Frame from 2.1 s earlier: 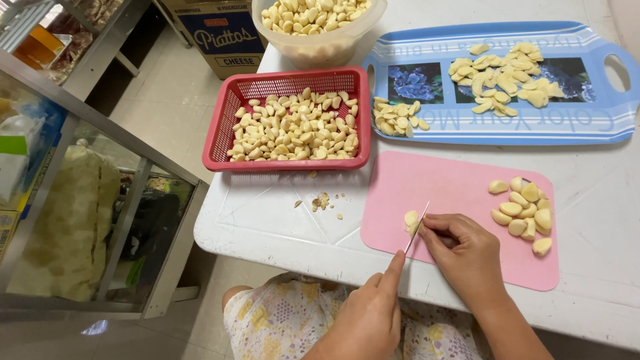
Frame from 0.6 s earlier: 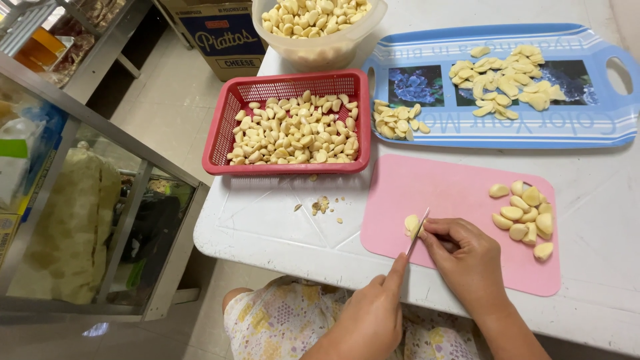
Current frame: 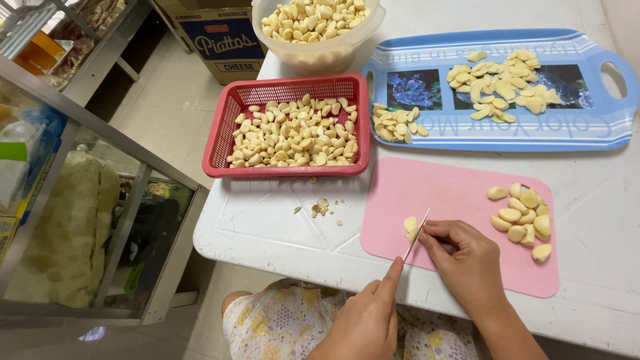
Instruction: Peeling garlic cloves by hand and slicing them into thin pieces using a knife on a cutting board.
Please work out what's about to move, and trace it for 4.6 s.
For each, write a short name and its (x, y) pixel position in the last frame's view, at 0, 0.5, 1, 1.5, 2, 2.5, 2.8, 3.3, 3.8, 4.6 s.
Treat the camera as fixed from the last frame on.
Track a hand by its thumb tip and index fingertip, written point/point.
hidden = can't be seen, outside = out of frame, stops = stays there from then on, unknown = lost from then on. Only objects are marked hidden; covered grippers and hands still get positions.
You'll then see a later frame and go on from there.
peeled garlic clove: (419, 232) (418, 232) (420, 231) (420, 231) (421, 230) (420, 231) (454, 203) (409, 117) hidden hidden
peeled garlic clove: (496, 193) (496, 193) (496, 193) (496, 193) (496, 193) (496, 193) (496, 193) (498, 192) (501, 191) (459, 215)
left hand: (392, 308)/(399, 257) (394, 309)/(400, 257) (397, 303)/(404, 254) (397, 306)/(403, 256) (401, 298)/(406, 249) (388, 292)/(398, 249) (387, 287)/(398, 251) (387, 282)/(398, 250) (385, 284)/(397, 254) (396, 292)/(408, 255)
right hand: (422, 237)/(423, 231) (422, 236)/(424, 232) (423, 236)/(424, 232) (423, 236)/(424, 232) (424, 235)/(424, 231) (420, 238)/(421, 232) (451, 213)/(453, 199) (412, 119)/(412, 112) (505, 182)/(496, 172) (464, 222)/(455, 197)

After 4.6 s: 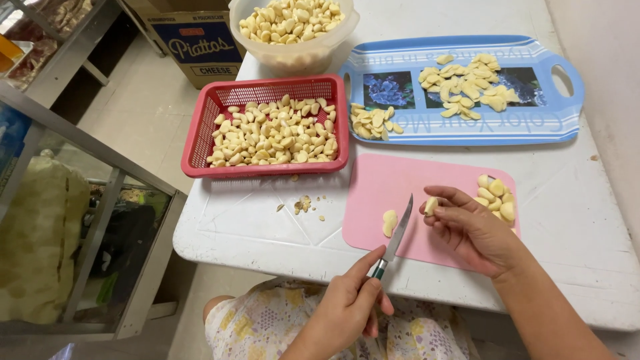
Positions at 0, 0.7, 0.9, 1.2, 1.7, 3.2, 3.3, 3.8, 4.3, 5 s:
small kitchen knife: (397, 237) (348, 224) (351, 227) (353, 226) (344, 221) (400, 238) (401, 236) stops
peeled garlic clove: (431, 206) (363, 208) (360, 211) (360, 210) (370, 207) (410, 228) stops
left hand: (375, 281)/(386, 246) (340, 275)/(340, 239) (342, 280)/(343, 242) (346, 290)/(345, 244) (332, 279)/(334, 233) (381, 293)/(385, 256) (380, 296)/(385, 257) (379, 303)/(386, 258) (383, 300)/(390, 256) (385, 299)/(391, 254)
right hand: (436, 213)/(427, 190) (363, 214)/(366, 207) (362, 214)/(364, 211) (362, 212)/(365, 211) (370, 214)/(372, 205) (410, 237)/(412, 225) stops

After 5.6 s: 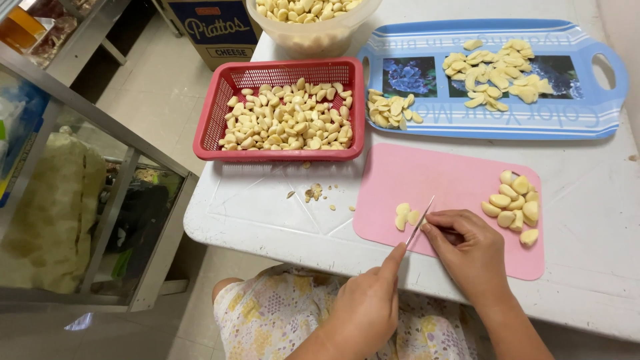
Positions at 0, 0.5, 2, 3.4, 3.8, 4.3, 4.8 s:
left hand: (390, 288)/(400, 244) (389, 303)/(397, 254) (395, 291)/(403, 246) (395, 292)/(404, 246) (395, 296)/(404, 247) (398, 291)/(408, 240) (391, 284)/(399, 244)

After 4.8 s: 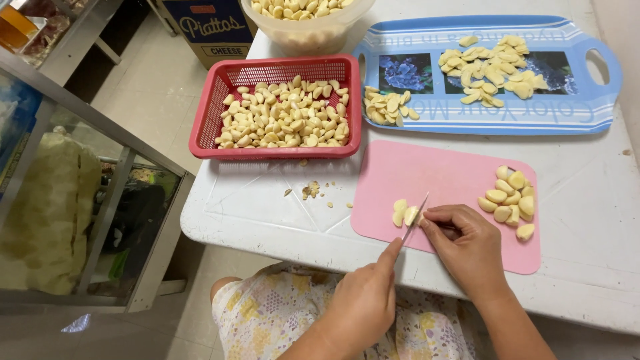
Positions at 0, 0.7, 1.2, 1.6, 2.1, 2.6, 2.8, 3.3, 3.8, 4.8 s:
left hand: (390, 279)/(396, 240) (392, 285)/(401, 242) (394, 284)/(401, 242) (397, 290)/(403, 242) (393, 293)/(404, 239) (384, 296)/(399, 243) (391, 294)/(400, 242) (393, 294)/(401, 245) (395, 293)/(403, 243) (393, 283)/(400, 240)

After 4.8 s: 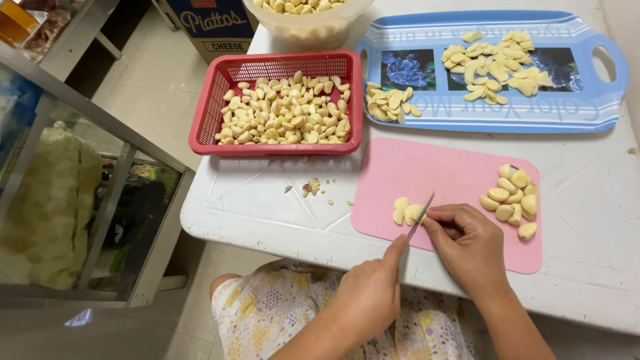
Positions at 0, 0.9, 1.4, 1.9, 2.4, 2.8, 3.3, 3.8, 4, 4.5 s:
small kitchen knife: (418, 220) (420, 221) (422, 219) (420, 225) (417, 228) (409, 237) (411, 234) (421, 242) (415, 235) (424, 254)
peeled garlic clove: (423, 217) (424, 217) (424, 216) (425, 214) (424, 216) (428, 201) (415, 108) hidden hidden hidden
peeled garlic clove: (498, 195) (498, 195) (498, 195) (498, 195) (498, 195) (498, 195) (496, 193) (495, 192) (490, 188) (460, 185)
left hand: (392, 282)/(400, 238) (394, 291)/(402, 242) (397, 289)/(405, 239) (391, 297)/(404, 242) (385, 295)/(400, 241) (391, 273)/(398, 241) (389, 273)/(398, 243) (394, 278)/(408, 251) (392, 273)/(404, 246) (392, 280)/(409, 261)
right hand: (425, 222)/(427, 217) (425, 221)/(427, 217) (426, 221)/(428, 218) (426, 220)/(427, 217) (424, 222)/(425, 218) (428, 202)/(425, 196) (419, 117)/(416, 107) (517, 195)/(501, 207) (497, 188)/(480, 184) (469, 194)/(464, 176)

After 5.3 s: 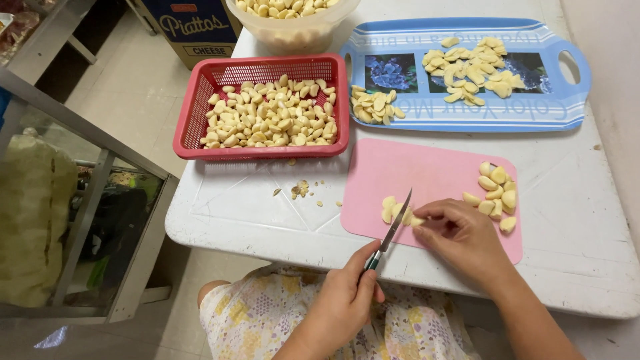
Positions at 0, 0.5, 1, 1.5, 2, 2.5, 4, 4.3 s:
small kitchen knife: (393, 229) (404, 237) (404, 231) (408, 230) (409, 229) (412, 223) (410, 229) (415, 222)
left hand: (373, 274)/(383, 243) (383, 283)/(387, 249) (382, 284)/(386, 249) (383, 289)/(392, 251) (385, 288)/(393, 250) (389, 284)/(397, 244) (383, 298)/(393, 250) (389, 289)/(398, 243)

